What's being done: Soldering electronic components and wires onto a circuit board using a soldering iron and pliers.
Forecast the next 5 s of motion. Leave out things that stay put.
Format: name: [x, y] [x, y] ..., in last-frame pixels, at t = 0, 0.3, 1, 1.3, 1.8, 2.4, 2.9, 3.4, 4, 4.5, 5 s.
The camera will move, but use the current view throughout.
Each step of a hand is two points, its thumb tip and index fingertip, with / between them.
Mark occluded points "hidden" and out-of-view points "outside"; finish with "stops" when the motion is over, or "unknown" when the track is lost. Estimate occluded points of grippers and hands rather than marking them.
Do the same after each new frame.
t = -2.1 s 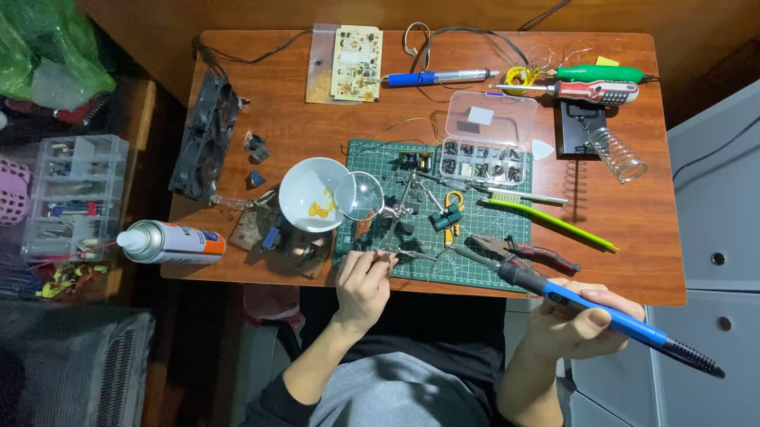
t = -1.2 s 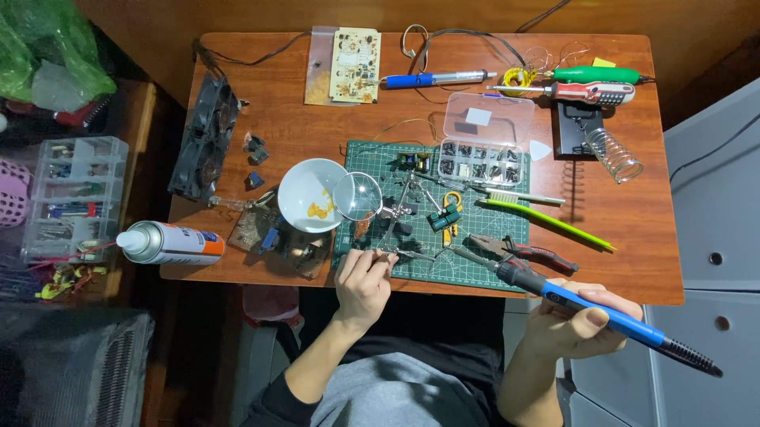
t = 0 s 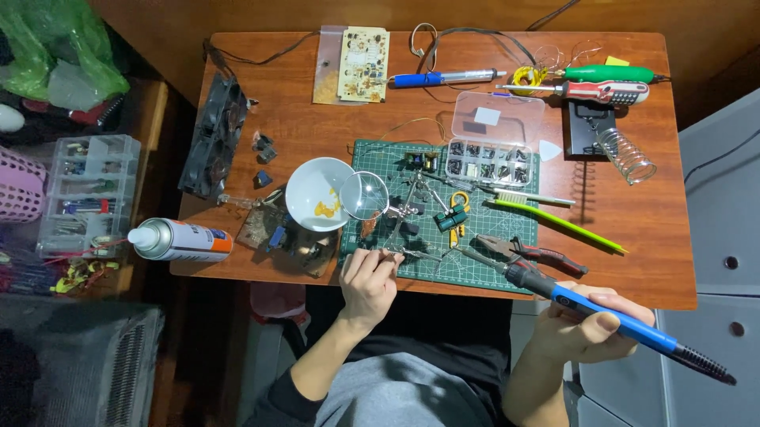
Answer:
blue soldering iron: [596, 313] [598, 313] [597, 305] [602, 303] [592, 302] [584, 305] [579, 308] [575, 309] [567, 314] stops
thin piece of solder wire: [413, 253] [412, 252] [393, 276] [395, 261] [433, 234] [434, 234] [435, 234] [435, 233] [436, 233] [436, 234] [431, 238]
left hand: [397, 251]/[391, 270] [398, 252]/[390, 271] [374, 280]/[375, 277] [375, 267]/[378, 264] [411, 237]/[416, 235] [415, 238]/[418, 233] [415, 239]/[419, 235] [416, 239]/[419, 234] [418, 239]/[419, 235] [419, 239]/[420, 235] [414, 244]/[414, 240]
right hand: [610, 312]/[601, 301] [615, 314]/[605, 300] [613, 304]/[605, 292] [620, 305]/[606, 294] [606, 304]/[596, 289] [593, 307]/[591, 296] [584, 307]/[585, 298] [577, 313]/[583, 298] [566, 322]/[574, 304] stops

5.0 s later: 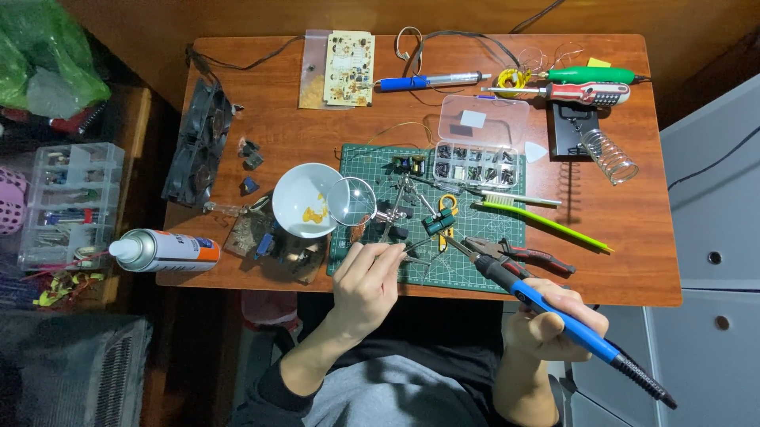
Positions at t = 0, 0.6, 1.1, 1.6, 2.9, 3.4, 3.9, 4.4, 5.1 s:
blue soldering iron: [555, 317] [560, 318] [560, 318] [560, 318] [562, 315] [558, 313] [555, 315] [557, 316] [579, 319]
right hand: [552, 322]/[559, 304] [556, 321]/[564, 302] [557, 322]/[565, 303] [560, 319]/[565, 302] [555, 319]/[563, 300] [554, 319]/[560, 300] [551, 321]/[560, 301] [554, 321]/[563, 303] [583, 324]/[584, 308]

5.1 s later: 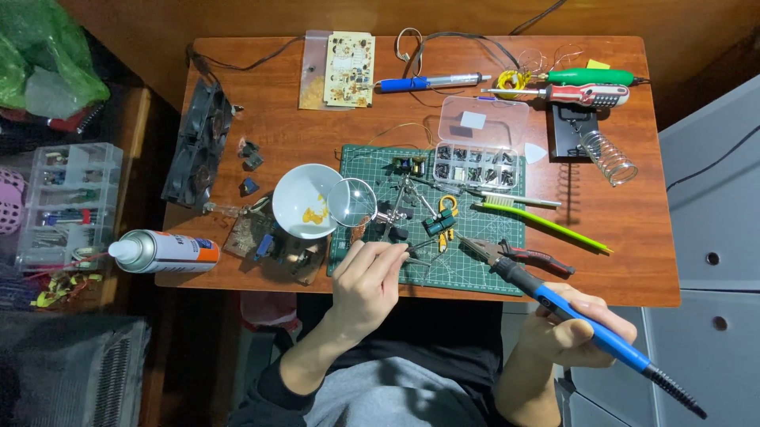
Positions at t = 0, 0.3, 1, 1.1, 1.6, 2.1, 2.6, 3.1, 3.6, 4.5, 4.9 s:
left hand: [403, 250]/[404, 247] [409, 243]/[409, 240] [412, 240]/[413, 239] stops
right hand: [583, 325]/[585, 309] [589, 323]/[589, 309] [575, 313]/[578, 303] [573, 312]/[576, 300] [569, 315]/[574, 301] [571, 312]/[570, 300] [571, 313]/[573, 301] [574, 313]/[574, 301] [579, 312]/[579, 301] stops

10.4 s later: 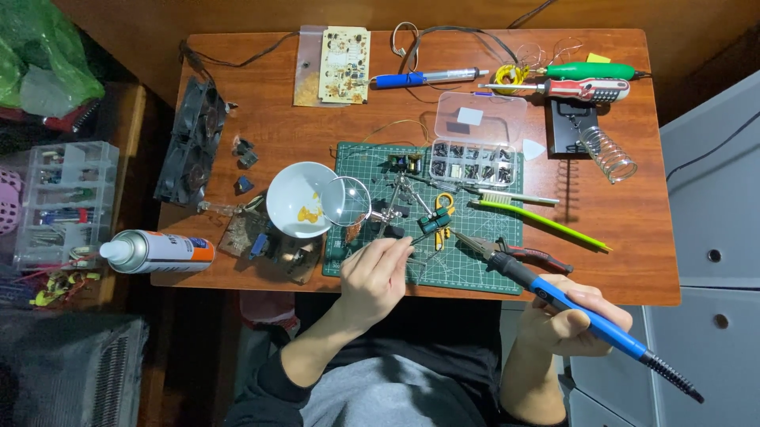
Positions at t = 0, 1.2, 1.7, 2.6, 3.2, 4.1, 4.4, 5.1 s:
right hand: [578, 314]/[582, 299] [570, 312]/[574, 296] [567, 315]/[572, 296] [565, 312]/[571, 295] [562, 314]/[567, 295] [579, 310]/[578, 302] [576, 314]/[577, 299] [572, 312]/[575, 297]

